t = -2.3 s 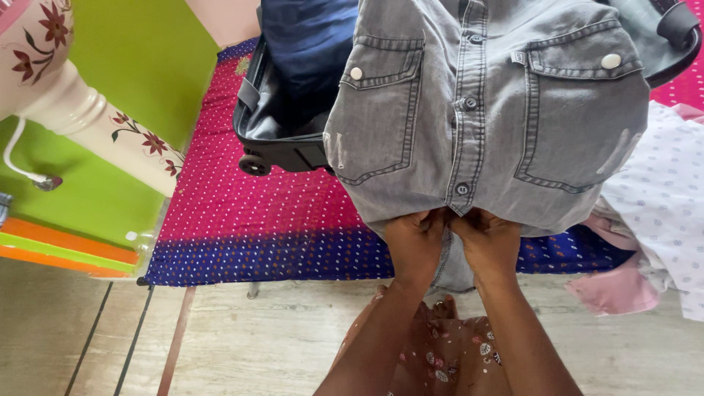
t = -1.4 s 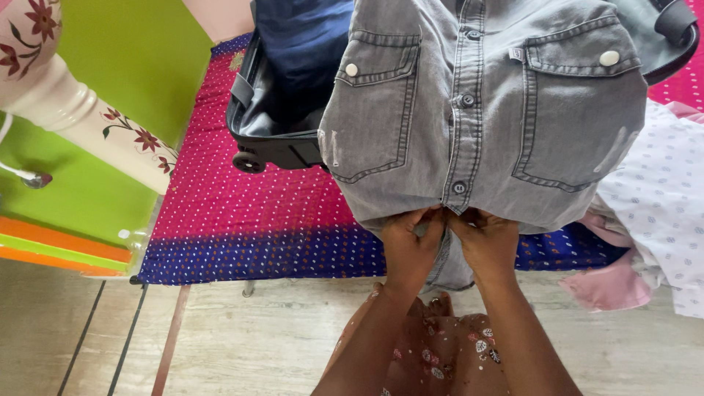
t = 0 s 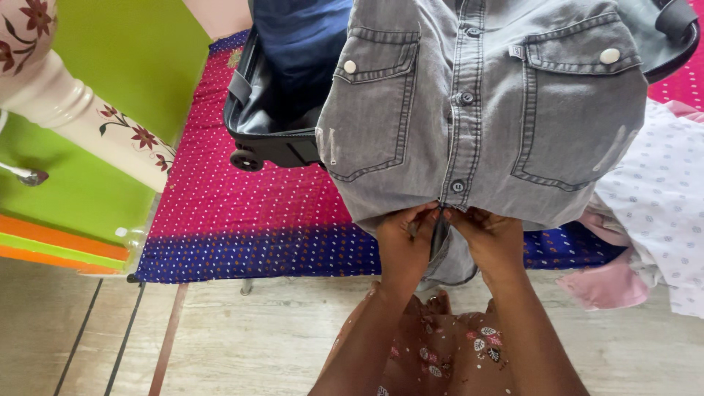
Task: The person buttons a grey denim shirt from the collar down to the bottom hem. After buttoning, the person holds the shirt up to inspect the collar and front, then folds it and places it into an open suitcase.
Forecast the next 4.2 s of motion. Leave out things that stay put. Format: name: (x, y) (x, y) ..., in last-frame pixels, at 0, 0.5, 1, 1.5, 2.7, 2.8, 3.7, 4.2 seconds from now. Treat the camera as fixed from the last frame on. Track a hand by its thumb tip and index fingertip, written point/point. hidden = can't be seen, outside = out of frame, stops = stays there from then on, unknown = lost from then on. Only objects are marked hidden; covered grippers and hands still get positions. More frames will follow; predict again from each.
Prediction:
left hand: (432, 214)/(435, 204) (433, 213)/(435, 201) (434, 211)/(436, 201) (441, 213)/(440, 203) (421, 215)/(421, 212) (420, 213)/(413, 205) (424, 210)/(421, 208) (430, 215)/(416, 202)
right hand: (450, 214)/(455, 195) (449, 217)/(453, 210) (452, 219)/(453, 217) (447, 218)/(461, 226) (433, 220)/(442, 210) (433, 216)/(443, 209) (440, 215)/(451, 210) (449, 212)/(457, 207)

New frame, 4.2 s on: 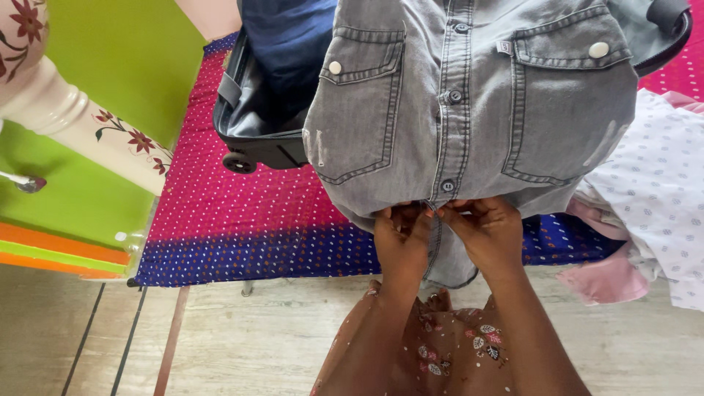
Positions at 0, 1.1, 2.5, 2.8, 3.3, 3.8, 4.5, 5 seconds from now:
left hand: (427, 215)/(412, 201) (431, 213)/(427, 207) (413, 231)/(415, 221) (423, 236)/(419, 222) (431, 235)/(427, 233) (438, 236)/(432, 233) (429, 233)/(426, 229) (434, 236)/(430, 234)
right hand: (445, 212)/(453, 206) (441, 224)/(445, 216) (440, 225)/(444, 208) (441, 232)/(440, 211) (449, 220)/(450, 208) (450, 217)/(452, 211) (439, 238)/(439, 216) (445, 228)/(443, 214)

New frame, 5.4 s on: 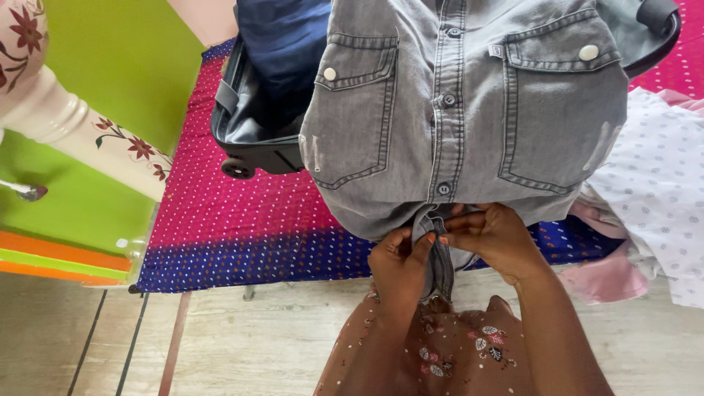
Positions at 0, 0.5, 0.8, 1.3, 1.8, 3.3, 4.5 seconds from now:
left hand: (431, 236)/(426, 234) (431, 235)/(425, 233) (428, 231)/(422, 233) (432, 235)/(428, 235) (425, 235)/(415, 220) (424, 234)/(428, 240) (412, 230)/(421, 232)
right hand: (445, 239)/(451, 216) (446, 239)/(449, 217) (453, 231)/(461, 221) (453, 237)/(461, 217) (444, 239)/(445, 216) (434, 240)/(450, 212) (432, 232)/(435, 215)

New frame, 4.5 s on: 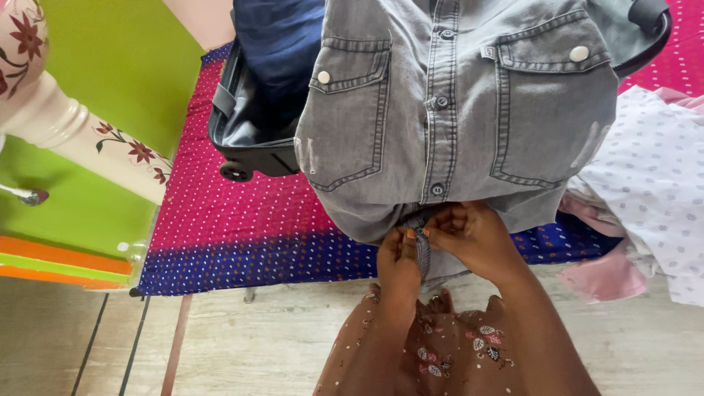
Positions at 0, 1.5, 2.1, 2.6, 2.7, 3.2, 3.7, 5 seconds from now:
grey denim shirt: (441, 148) (450, 144) (448, 152) (439, 162) (441, 169) (419, 175) (401, 180) (432, 161)
left hand: (410, 232)/(419, 234) (346, 198)/(333, 173) (299, 164)/(324, 164) (238, 126)/(265, 118) (260, 127)/(284, 127) (269, 118)/(261, 115) (256, 158)/(242, 139) outside/(338, 3)
right hand: (430, 234)/(432, 217) (622, 193)/(624, 182) (600, 141)/(584, 151) (628, 146)/(617, 138) (627, 147)/(623, 130) (590, 162)/(610, 134) (472, 71)/(477, 30) (432, 71)/(448, 48)

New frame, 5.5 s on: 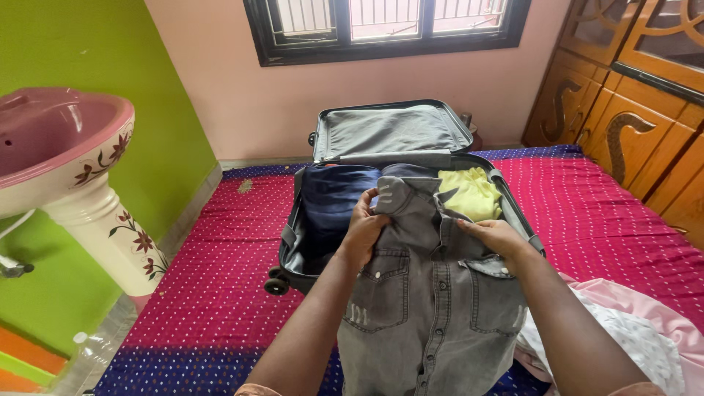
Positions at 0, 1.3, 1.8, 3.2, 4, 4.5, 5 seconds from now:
grey denim shirt: (439, 297) (438, 304) (439, 343) (447, 376) (437, 374) (425, 364) (438, 357)
left hand: (389, 221)/(384, 191) (391, 216)/(378, 160) (388, 246)/(393, 176) (363, 200)/(401, 140) (351, 207)/(350, 191) (334, 85)/(347, 54) (345, 165)/(354, 142)
right hand: (460, 224)/(463, 235) (492, 236)/(511, 190) (496, 232)/(495, 213) (521, 198)/(546, 171) (520, 215)/(541, 177) (593, 153)/(593, 123) (560, 177)/(560, 156)

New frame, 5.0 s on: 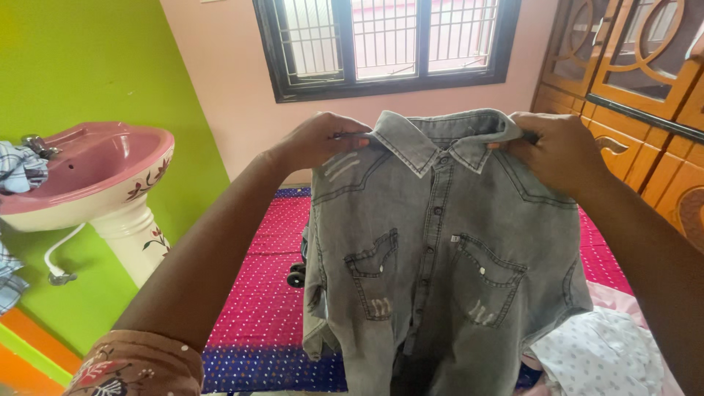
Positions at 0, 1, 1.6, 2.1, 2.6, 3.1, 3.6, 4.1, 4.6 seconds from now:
grey denim shirt: (429, 270) (443, 276) (446, 268) (454, 266) (454, 264) (452, 281) (451, 276) (443, 276) (435, 278)
left hand: (366, 144)/(372, 132) (362, 186)/(376, 171) (379, 159)/(393, 149) (416, 145)/(418, 129) (406, 143)/(407, 81) (384, 191)/(429, 157) (405, 163)/(422, 109) (387, 162)/(424, 117) (381, 163)/(416, 117)
right hand: (496, 147)/(497, 136) (509, 156)/(498, 146) (520, 145)/(511, 138) (534, 128)/(524, 122) (525, 131)/(516, 122) (505, 157)/(495, 146) (508, 156)/(498, 149) (508, 162)/(494, 154) (511, 155)/(505, 153)

